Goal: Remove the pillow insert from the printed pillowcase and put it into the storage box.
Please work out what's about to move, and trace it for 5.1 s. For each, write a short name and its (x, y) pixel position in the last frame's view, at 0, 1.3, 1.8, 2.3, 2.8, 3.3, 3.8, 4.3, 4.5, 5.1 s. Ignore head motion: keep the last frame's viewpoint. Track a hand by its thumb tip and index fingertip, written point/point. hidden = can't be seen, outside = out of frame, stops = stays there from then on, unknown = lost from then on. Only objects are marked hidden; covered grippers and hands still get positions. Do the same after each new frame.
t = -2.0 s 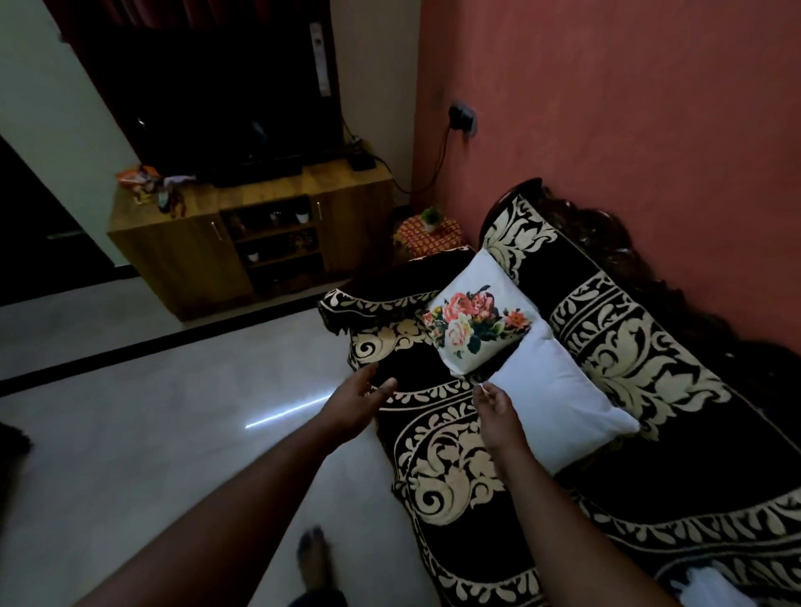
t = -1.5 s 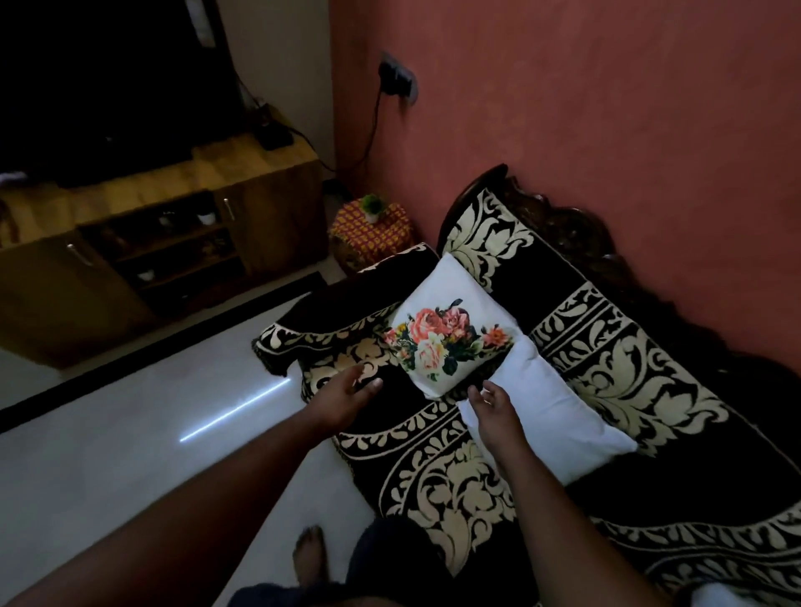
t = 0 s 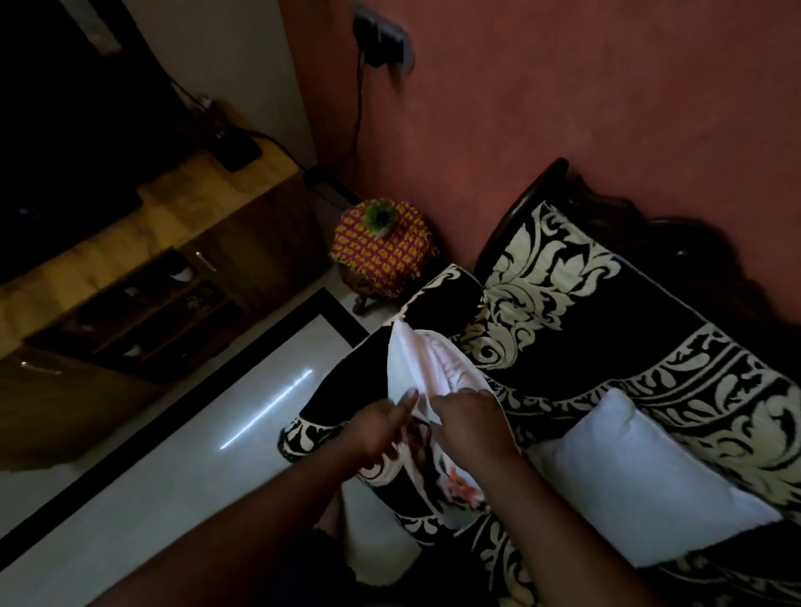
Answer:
rose-printed white pillowcase: (436, 388) (335, 395) (318, 352) (329, 363) (331, 381) (300, 333) (307, 354) (310, 359) (295, 381) (331, 366)
white pillow insert: hidden (348, 346) (342, 320) (364, 345) (360, 338) (372, 235) (334, 236) (328, 276) (283, 304) (297, 266)
left hand: (418, 388)/(403, 434) (256, 343)/(257, 366) (344, 372)/(291, 330) (312, 438)/(306, 431) (279, 368)/(281, 390) (147, 251)/(173, 262) (100, 295)/(135, 311) (107, 300)/(119, 330) (190, 258)/(175, 199) (176, 231)/(181, 221)
right hand: (431, 425)/(436, 415) (362, 317)/(373, 313) (351, 366)/(371, 328) (387, 313)/(398, 301) (349, 355)/(367, 320) (338, 351)/(347, 305) (321, 283)/(335, 306) (341, 258)/(356, 276) (280, 273)/(291, 275) (413, 304)/(442, 294)

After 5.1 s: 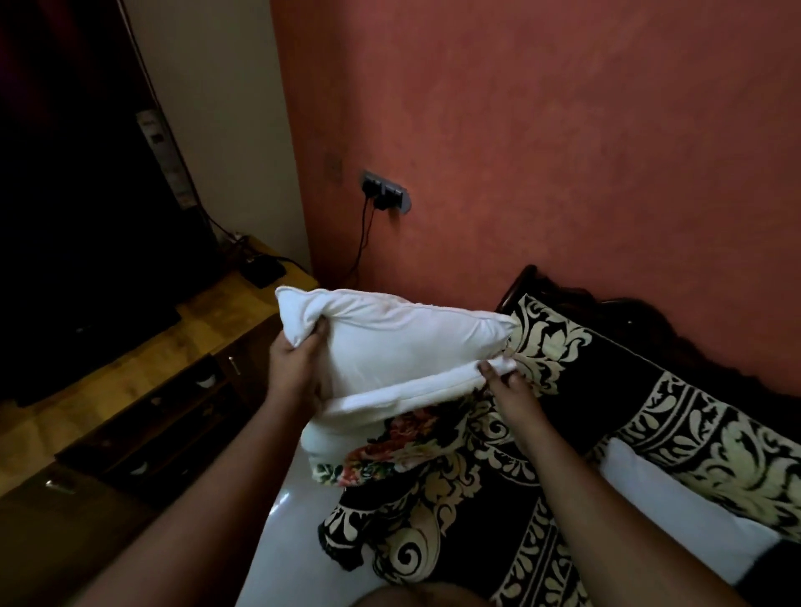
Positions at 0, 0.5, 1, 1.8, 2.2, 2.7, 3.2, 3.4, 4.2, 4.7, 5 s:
rose-printed white pillowcase: (394, 432) (434, 432) (429, 419) (532, 478) (603, 509) (683, 536) (712, 562) outside hidden hidden hidden
white pillow insert: (394, 340) (346, 362) (343, 374) (426, 411) (454, 428) (468, 435) (517, 425) (517, 425) (517, 425) hidden hidden
left hand: (325, 319)/(322, 314) (430, 341)/(391, 292) (438, 348)/(419, 341) (408, 332)/(403, 322) (504, 358)/(495, 340) (572, 382)/(562, 366) (660, 458)/(638, 420) (696, 601)/(693, 535) outside unknown
right hand: (478, 360)/(487, 356) (437, 330)/(442, 329) (487, 341)/(486, 360) (612, 393)/(581, 388) (692, 482)/(677, 501) (700, 540)/(695, 558) (784, 594)/(779, 588) outside unknown

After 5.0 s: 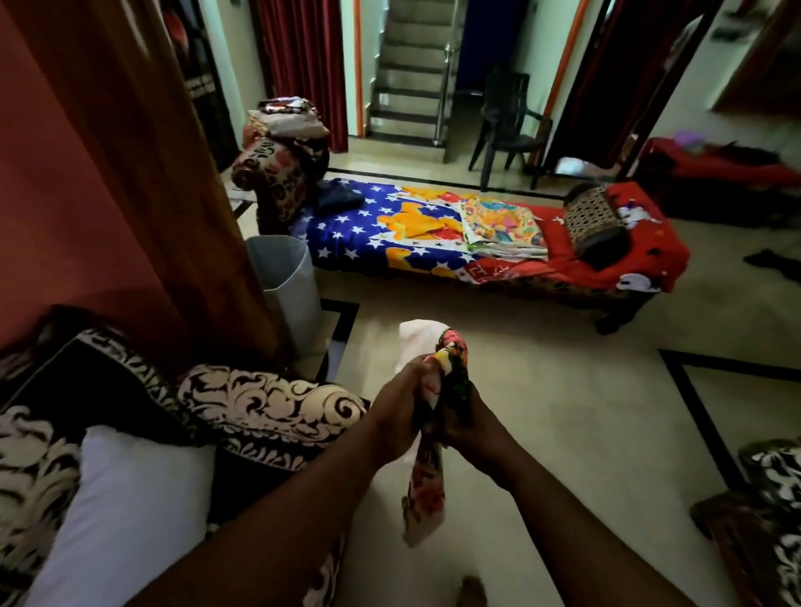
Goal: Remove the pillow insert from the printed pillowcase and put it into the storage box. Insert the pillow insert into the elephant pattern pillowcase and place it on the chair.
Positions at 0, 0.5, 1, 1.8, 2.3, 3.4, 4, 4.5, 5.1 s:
rose-printed white pillowcase: (436, 400) (492, 301) (454, 244) (402, 193) (347, 200) (290, 200) hidden hidden hidden
left hand: (440, 370)/(457, 372) (488, 315)/(447, 265) (447, 243)/(442, 243) (402, 196)/(396, 196) (348, 196)/(339, 214) (314, 189)/(310, 195) (440, 161)/(433, 168) (484, 203)/(481, 206) (482, 230)/(488, 231)
right hand: (421, 422)/(432, 378) (505, 269)/(495, 267) (460, 228)/(468, 231) (406, 192)/(407, 197) (355, 200)/(353, 200) (326, 182)/(330, 185) (454, 165)/(459, 172) (500, 198)/(504, 204) (502, 217)/(509, 224)

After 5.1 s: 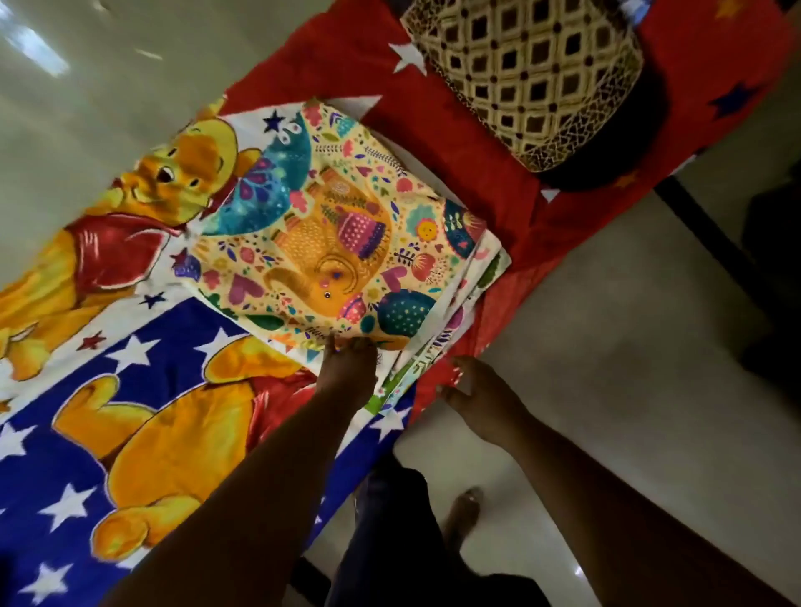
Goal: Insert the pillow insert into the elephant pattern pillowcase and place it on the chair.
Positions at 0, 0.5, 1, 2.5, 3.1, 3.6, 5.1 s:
colorful elephant pattern pillowcase: (332, 238) (387, 250) (709, 429) outside outside outside outside
left hand: (371, 376)/(370, 344) (483, 374)/(494, 324) outside outside outside outside outside
right hand: (438, 389)/(450, 358) (482, 396)/(521, 326) outside outside outside outside outside

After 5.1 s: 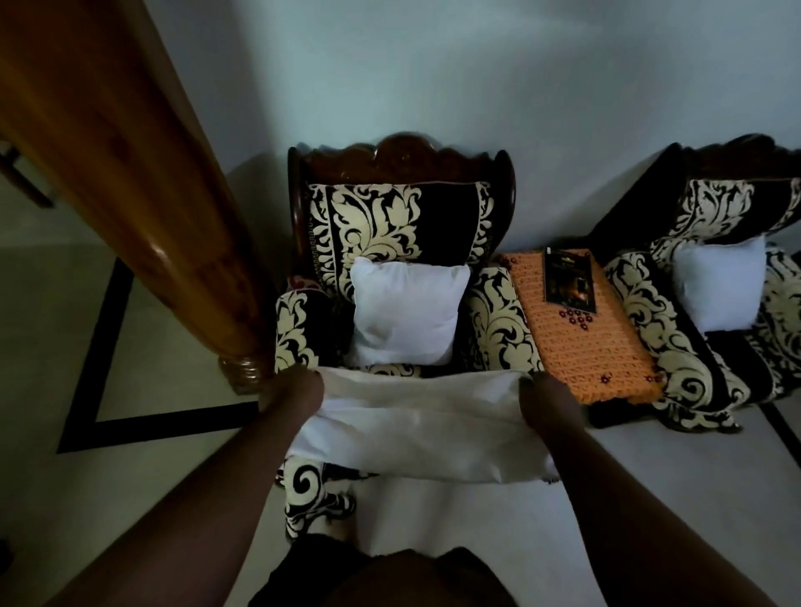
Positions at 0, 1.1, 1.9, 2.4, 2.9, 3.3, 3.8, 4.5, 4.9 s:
colorful elephant pattern pillowcase: (423, 423) (406, 331) (394, 346) (372, 396) (395, 410) (501, 420) (505, 403) (537, 306) (497, 303)
white pillow insert: (407, 313) (407, 305) (419, 318) (474, 338) (514, 357) (541, 384) (562, 421) (567, 433) (593, 385)
left hand: (308, 377)/(300, 378) (370, 314)/(363, 331) (344, 342)/(348, 346) (338, 329)/(338, 332) (381, 320)/(370, 322) (510, 325)/(510, 324) (545, 348)/(524, 330) (600, 409)/(520, 359) (543, 370)/(518, 361)
right hand: (524, 381)/(528, 388) (419, 292)/(424, 255) (445, 327)/(444, 299) (521, 366)/(527, 319) (610, 400)/(621, 344) (589, 415)/(587, 353) (569, 407)/(539, 359) (584, 367)/(580, 339) (636, 339)/(612, 301)

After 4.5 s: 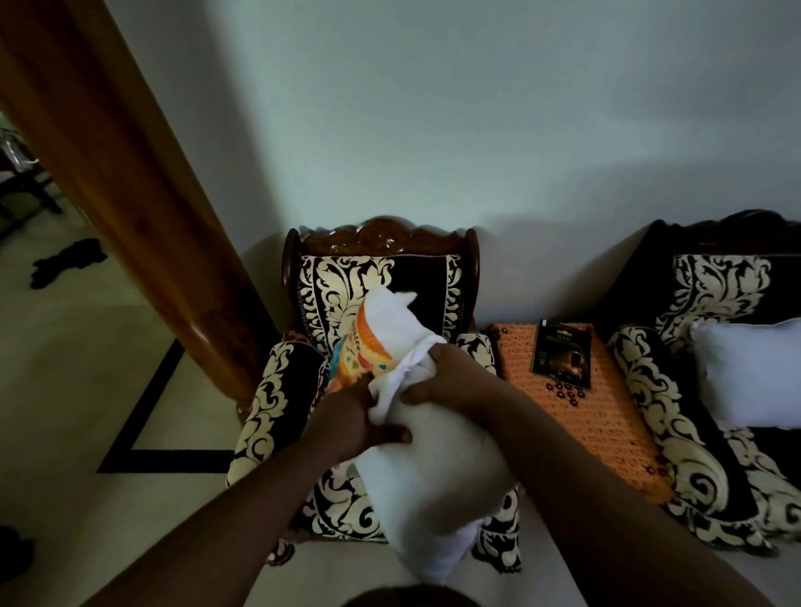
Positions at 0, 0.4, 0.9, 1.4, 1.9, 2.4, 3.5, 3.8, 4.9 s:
colorful elephant pattern pillowcase: (379, 340) (353, 338) (342, 398) (395, 329) (448, 358) (463, 356) (498, 449) (488, 443) (489, 336)
white pillow insert: (432, 476) (443, 421) (438, 416) (455, 414) (542, 341) (560, 314) (475, 409) (467, 386) (545, 302)
left hand: (412, 434)/(383, 393) (385, 400)/(378, 393) (400, 338)/(386, 328) (435, 388)/(392, 340) (464, 467)/(443, 475) (470, 490)/(457, 488) (423, 368)/(418, 375) (455, 356)/(432, 356) (402, 313)/(394, 336)
right hand: (418, 399)/(422, 374) (435, 368)/(429, 336) (444, 424)/(474, 383) (455, 379)/(484, 346) (512, 340)/(555, 325) (518, 331)/(555, 324) (494, 438)/(488, 392) (486, 418)/(477, 375) (529, 333)/(531, 316)

